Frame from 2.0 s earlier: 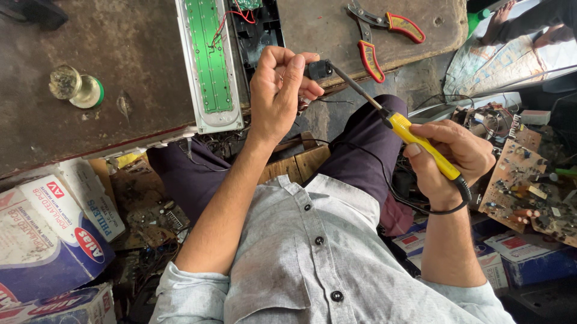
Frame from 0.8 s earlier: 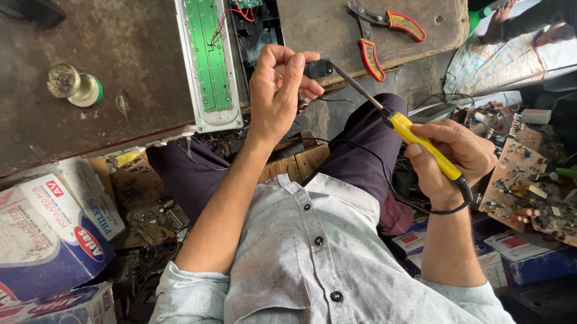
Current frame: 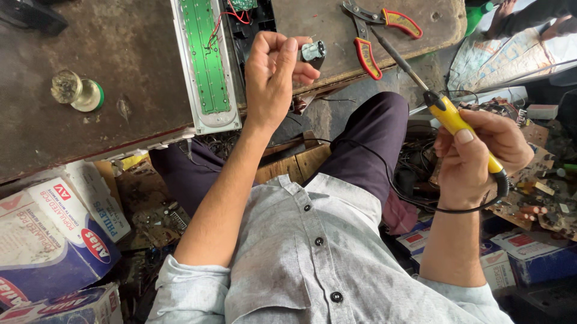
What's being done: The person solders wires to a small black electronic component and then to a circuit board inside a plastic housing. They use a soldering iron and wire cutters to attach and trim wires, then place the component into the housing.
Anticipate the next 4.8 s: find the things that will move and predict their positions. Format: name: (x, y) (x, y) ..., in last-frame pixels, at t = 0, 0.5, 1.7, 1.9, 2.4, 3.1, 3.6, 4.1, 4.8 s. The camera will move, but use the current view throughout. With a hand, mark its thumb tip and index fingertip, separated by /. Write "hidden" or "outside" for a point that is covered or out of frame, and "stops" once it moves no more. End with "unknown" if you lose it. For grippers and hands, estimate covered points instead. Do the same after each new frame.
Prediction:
yellow soldering iron: (448, 115) (447, 114) (449, 108) (442, 106) (487, 117) (470, 118) (479, 102) (438, 21) (443, 25)
small black battery: (312, 54) (313, 38) (311, 42) stops
black battery with red wire: hidden hidden hidden (92, 18) (323, 63) (328, 66) stops
piece of solder wire: hidden hidden (42, 35) (119, 63) (321, 90) (306, 96) (56, 112) (38, 94) (48, 91)
left hand: (290, 41)/(290, 46) (293, 23)/(292, 28) (41, 22)/(5, 6) (111, 26)/(91, 32) (337, 70)/(311, 63) (306, 108)/(296, 73) (44, 117)/(46, 119) (23, 98)/(18, 103) (36, 92)/(36, 100)
right hand: (469, 131)/(462, 122) (466, 130)/(463, 123) (471, 122)/(467, 115) (466, 122)/(461, 115) (510, 136)/(503, 127) (491, 133)/(487, 124) (503, 126)/(484, 132) (503, 114)/(488, 129) (503, 114)/(488, 125)

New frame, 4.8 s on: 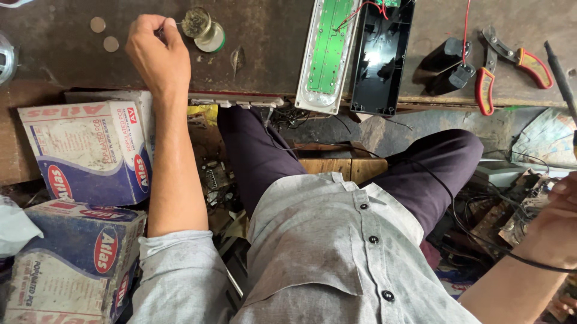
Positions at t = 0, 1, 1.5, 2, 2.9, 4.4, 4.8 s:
yellow soldering iron: (563, 86) (554, 182) (529, 175) stops
piece of solder wire: (179, 23) (452, 80) (458, 88) stops
left hand: (170, 21)/(167, 28) (454, 84)/(448, 79) (448, 93)/(444, 90) (449, 96)/(447, 92) (447, 96)/(446, 89) (450, 95)/(448, 90) (451, 94)/(452, 88)
right hand: outside/(573, 199) (574, 207)/(570, 193) (548, 191)/(544, 185) (542, 190)/(538, 182) (547, 186)/(544, 178) stops

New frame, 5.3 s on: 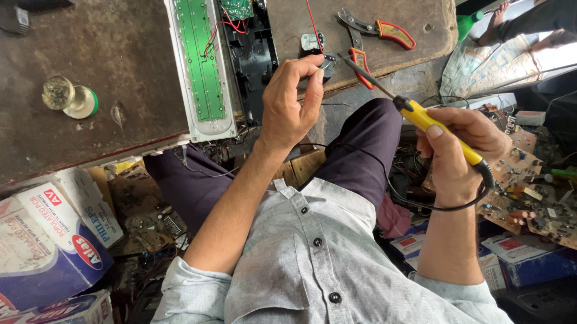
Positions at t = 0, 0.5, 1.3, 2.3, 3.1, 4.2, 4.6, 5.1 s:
piece of solder wire: (325, 66) (325, 66) (324, 64) (325, 65) (324, 65) (324, 64) (323, 64) (308, 55)
left hand: (319, 73)/(314, 69) (319, 73)/(314, 69) (319, 72)/(313, 68) (321, 73)/(316, 68) (319, 73)/(315, 72) (320, 71)/(316, 68) (319, 71)/(315, 68) (300, 59)/(295, 58)

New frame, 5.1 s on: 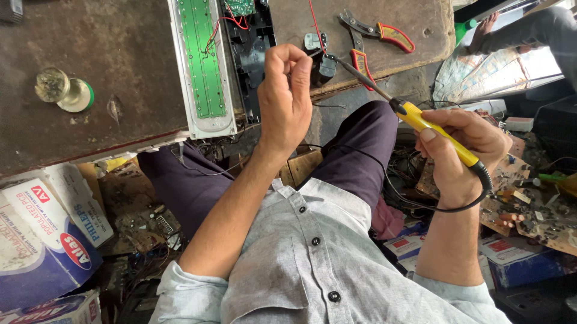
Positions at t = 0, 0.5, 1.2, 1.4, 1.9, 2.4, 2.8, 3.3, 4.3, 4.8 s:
yellow soldering iron: (414, 117) (414, 117) (414, 118) (414, 118) (401, 131) (411, 126) stops
left hand: (306, 58)/(300, 57) (338, 103)/(332, 95) (334, 103)/(329, 99) stops
right hand: (429, 127)/(428, 119) (430, 126)/(428, 119) (431, 128)/(429, 121) (430, 129)/(428, 122) (406, 149)/(409, 134) (416, 139)/(425, 126) (416, 136)/(423, 125) (418, 134)/(426, 120) stops

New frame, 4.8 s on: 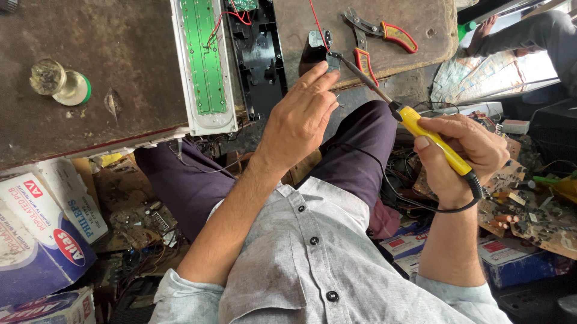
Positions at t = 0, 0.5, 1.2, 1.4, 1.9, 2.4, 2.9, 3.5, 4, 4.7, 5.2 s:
yellow soldering iron: (413, 121) (439, 113) (462, 105) (466, 103) (469, 103) (492, 98) (450, 105) (437, 96) (437, 95) stops
small black battery: (316, 45) (316, 45) (316, 45) (316, 45) (316, 45) (316, 45) (303, 45) (242, 42) (257, 47) stops
black battery with red wire: (333, 63) (333, 63) (333, 63) (333, 63) (327, 60) outside outside stops
piece of solder wire: hidden (333, 98) (63, 36) stops
left hand: (335, 105)/(330, 98) (331, 104)/(325, 99) (185, 45)/(180, 35) (293, 70)/(273, 63) (335, 59)/(311, 61) outside (316, 59)/(301, 35) (257, 55)/(241, 29) (262, 62)/(255, 33) (261, 60)/(253, 29) (265, 60)/(247, 33)
right hand: (422, 132)/(427, 123) (456, 126)/(457, 116) (491, 119)/(479, 115) (495, 126)/(481, 113) (500, 119)/(485, 112) (520, 121)/(504, 113) (480, 127)/(467, 120) (468, 119)/(453, 116) (466, 121)/(454, 116) (465, 114)/(451, 110) (463, 116)/(450, 111)

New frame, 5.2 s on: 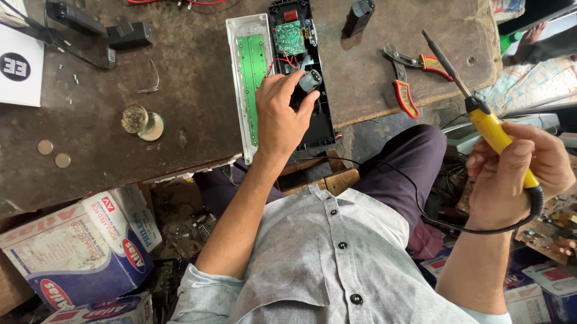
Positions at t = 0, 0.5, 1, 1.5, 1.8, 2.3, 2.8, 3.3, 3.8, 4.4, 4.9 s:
yellow soldering iron: (487, 125) (482, 125) (472, 124) (466, 124) (451, 123) (442, 123) (423, 122) (406, 125) (402, 120) (401, 123) (371, 120)
thin red circuit board lead wire: (290, 61) (295, 58) (288, 63) (292, 60) (310, 61) (312, 62) (314, 68) (311, 68) (311, 68) (298, 60) (299, 60)
left hand: (317, 94)/(303, 72) (297, 61)/(298, 52) (279, 57)/(279, 61) (289, 63)/(287, 62) (307, 65)/(306, 62) (311, 63)/(311, 55) (309, 66)/(310, 62) (308, 68)/(311, 51) (307, 70)/(309, 49) (290, 58)/(279, 37) (292, 58)/(278, 34)
right hand: (520, 150)/(504, 142) (520, 155)/(500, 140) (516, 161)/(493, 136) (505, 159)/(487, 135) (483, 158)/(469, 134) (470, 155)/(457, 133) (445, 143)/(437, 129) (421, 132)/(420, 130) (417, 127)/(415, 126) (411, 139)/(415, 128) (378, 135)/(385, 119)

